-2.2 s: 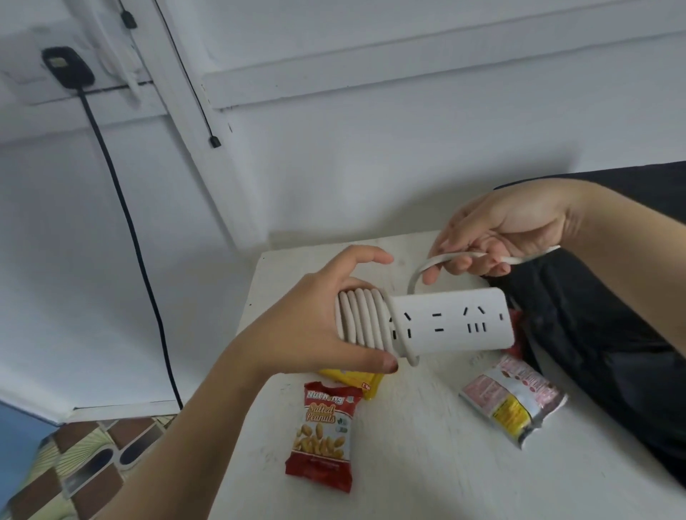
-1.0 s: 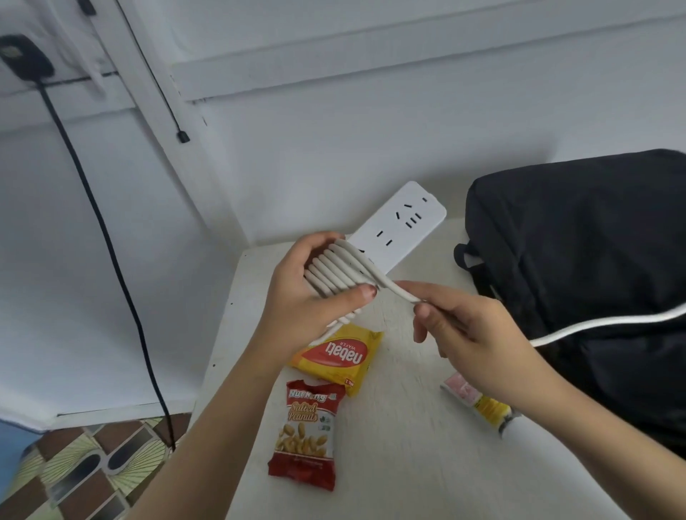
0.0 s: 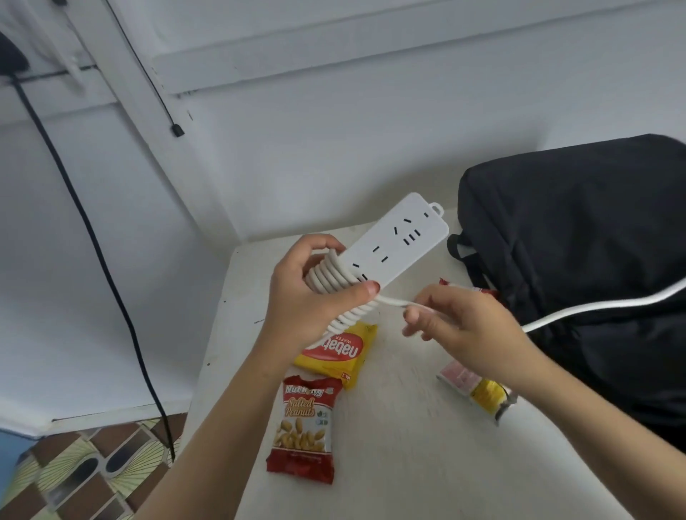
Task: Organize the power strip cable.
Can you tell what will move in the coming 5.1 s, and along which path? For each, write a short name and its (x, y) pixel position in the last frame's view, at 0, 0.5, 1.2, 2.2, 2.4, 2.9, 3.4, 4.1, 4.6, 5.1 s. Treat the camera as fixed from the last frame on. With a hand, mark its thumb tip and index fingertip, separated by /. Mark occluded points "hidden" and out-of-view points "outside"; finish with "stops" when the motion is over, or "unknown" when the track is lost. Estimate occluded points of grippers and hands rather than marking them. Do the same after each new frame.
white power strip with cord: (370, 263) (391, 293) (426, 324) (432, 253) (456, 252) (503, 228) (563, 193) outside outside outside
left hand: (382, 293)/(347, 250) (387, 321)/(371, 262) (442, 357)/(426, 282) (447, 278)/(415, 234) (468, 278)/(440, 237) (507, 250)/(479, 219) (569, 198)/(543, 183) outside outside outside
right hand: (401, 312)/(405, 323) (469, 342)/(493, 350) (430, 270)/(433, 300) (509, 259)/(538, 316) (516, 283)/(559, 337) (558, 285)/(615, 357) (677, 276)/outside outside outside outside

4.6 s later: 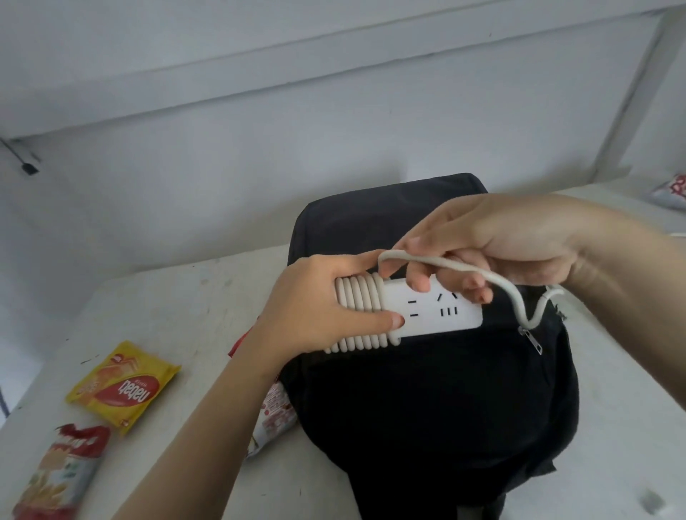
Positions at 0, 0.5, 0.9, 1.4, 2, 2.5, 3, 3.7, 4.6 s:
white power strip with cord: (386, 309) (379, 271) (389, 298) (389, 298) (380, 292) (373, 245) (404, 273) (417, 296) (395, 262)
left hand: (403, 318)/(402, 257) (382, 276)/(373, 237) (403, 309)/(388, 269) (389, 305)/(377, 265) (397, 317)/(368, 262) (399, 282)/(357, 220) (431, 315)/(398, 242) (451, 338)/(427, 249) (426, 296)/(397, 238)
right hand: (402, 248)/(388, 280) (415, 284)/(464, 356) (414, 326)/(459, 393) (413, 327)/(449, 390) (405, 331)/(425, 383) (446, 307)/(480, 350) (469, 296)/(490, 298) (433, 229)/(415, 222) (463, 290)/(455, 298)

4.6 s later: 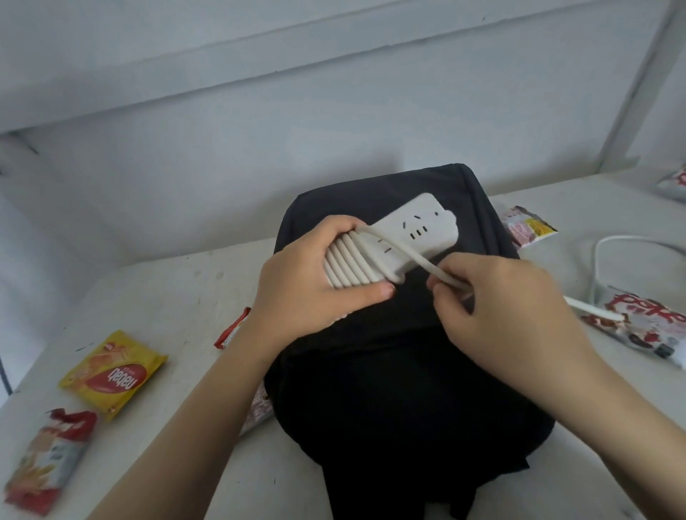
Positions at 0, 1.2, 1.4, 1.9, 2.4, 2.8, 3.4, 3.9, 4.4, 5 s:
white power strip with cord: (367, 254) (350, 240) (342, 238) (374, 256) (426, 317) (391, 272) (363, 233) (393, 280) (410, 289) (379, 260)
left hand: (395, 290)/(371, 230) (374, 269)/(341, 216) (372, 261)/(335, 214) (400, 296)/(378, 211) (442, 367)/(437, 278) (424, 313)/(417, 202) (385, 264)/(369, 180) (399, 329)/(421, 229) (433, 324)/(455, 236) (412, 289)/(396, 193)
right hand: (435, 284)/(428, 292) (435, 284)/(456, 310) (451, 275)/(489, 319) (439, 300)/(492, 305) (441, 232)/(426, 237) (420, 220)/(403, 207) (450, 248)/(496, 333) (498, 293)/(501, 289) (451, 203)/(433, 206) (413, 234)/(406, 234)

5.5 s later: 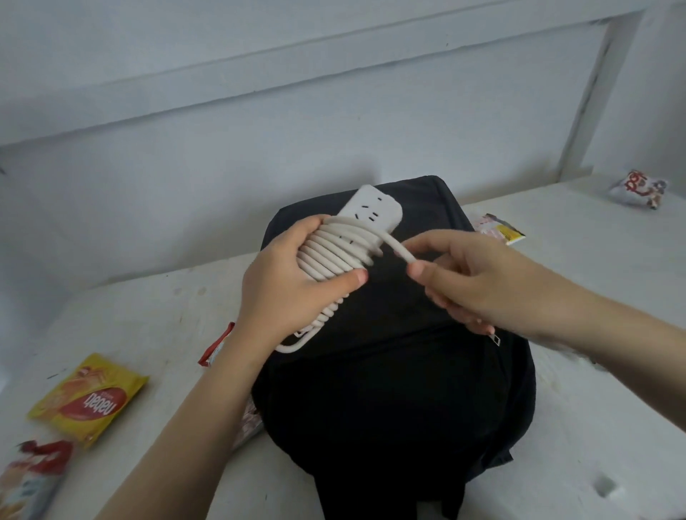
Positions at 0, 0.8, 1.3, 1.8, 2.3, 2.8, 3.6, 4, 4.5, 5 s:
white power strip with cord: (338, 254) (328, 244) (341, 257) (375, 304) (358, 277) (348, 254) (407, 341) (386, 312) (389, 320) (394, 326)
left hand: (370, 277)/(340, 219) (359, 260)/(325, 191) (358, 288)/(357, 207) (402, 346)/(396, 241) (392, 312)/(379, 230) (372, 291)/(355, 209) (421, 387)/(449, 285) (406, 361)/(399, 272) (405, 363)/(389, 284) (381, 380)/(377, 282)
right hand: (402, 266)/(383, 260) (404, 275)/(388, 290) (427, 266)/(484, 266) (430, 231)/(426, 256) (407, 271)/(388, 273) (451, 297)/(485, 340) (432, 258)/(443, 275) (412, 255)/(404, 238) (439, 375)/(392, 275) (443, 356)/(405, 291)

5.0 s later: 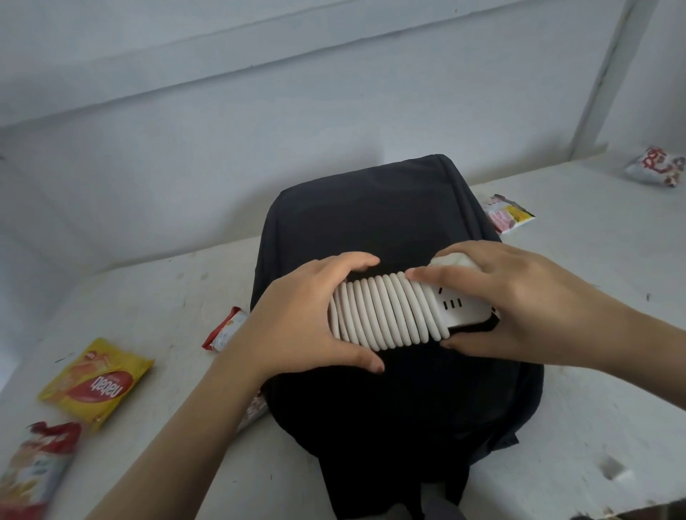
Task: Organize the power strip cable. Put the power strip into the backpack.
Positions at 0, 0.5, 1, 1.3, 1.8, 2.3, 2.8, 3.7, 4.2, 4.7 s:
white power strip with cord: (399, 309) (394, 312) (402, 319) (451, 330) (484, 416) (463, 503) (438, 408) (330, 360) (343, 354) (349, 362)
black backpack: (393, 318) (393, 318) (393, 318) (393, 318) (354, 307) (350, 296) (349, 293) (355, 296) (355, 299) (353, 301)
left hand: (385, 364)/(381, 264) (376, 358)/(378, 282) (365, 371)/(354, 261) (335, 435)/(348, 332) (321, 440)/(340, 391) (307, 307)/(305, 275) (314, 378)/(336, 349) (283, 254)/(317, 259) (288, 267)/(314, 254) (289, 272)/(311, 256)
right hand: (449, 340)/(411, 274) (438, 362)/(393, 275) (439, 354)/(416, 284) (482, 383)/(482, 299) (487, 495)/(541, 409) outside/(540, 518) (429, 482)/(490, 415) (323, 383)/(361, 321) (333, 398)/(408, 344) (414, 432)/(443, 390)

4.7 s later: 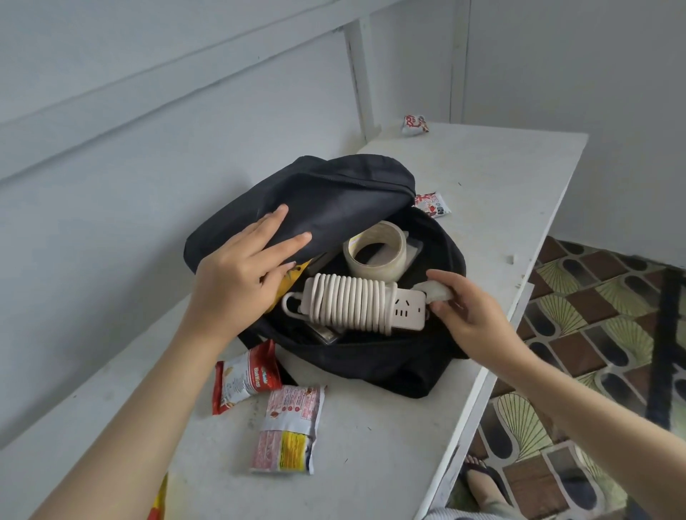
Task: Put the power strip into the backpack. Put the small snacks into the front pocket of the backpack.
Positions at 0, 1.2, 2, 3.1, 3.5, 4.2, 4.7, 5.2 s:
black backpack: (327, 270) (331, 269) (339, 270) (334, 274) (334, 270) (344, 266) (339, 267) (337, 269)
pink and yellow snack packet: (289, 429) (289, 429) (279, 435) (371, 221) (385, 233) (359, 233) (346, 218) (346, 218)
small red and white snack packet: (247, 376) (247, 376) (245, 383) (296, 220) (302, 212) (295, 190) (293, 181) (286, 194)
left hand: (286, 257)/(300, 231) (366, 347)/(371, 314) (243, 406)/(230, 364) (343, 255)/(332, 235) (328, 225)/(322, 226) (316, 192)/(309, 198) (314, 186)/(308, 194) (314, 200)/(310, 203)
right hand: (430, 303)/(426, 269) (408, 304)/(428, 251) (290, 482)/(281, 431) (370, 233)/(369, 217) (386, 249)/(384, 233) (354, 266)/(340, 254) (344, 262)/(340, 249) (346, 253)/(350, 251)

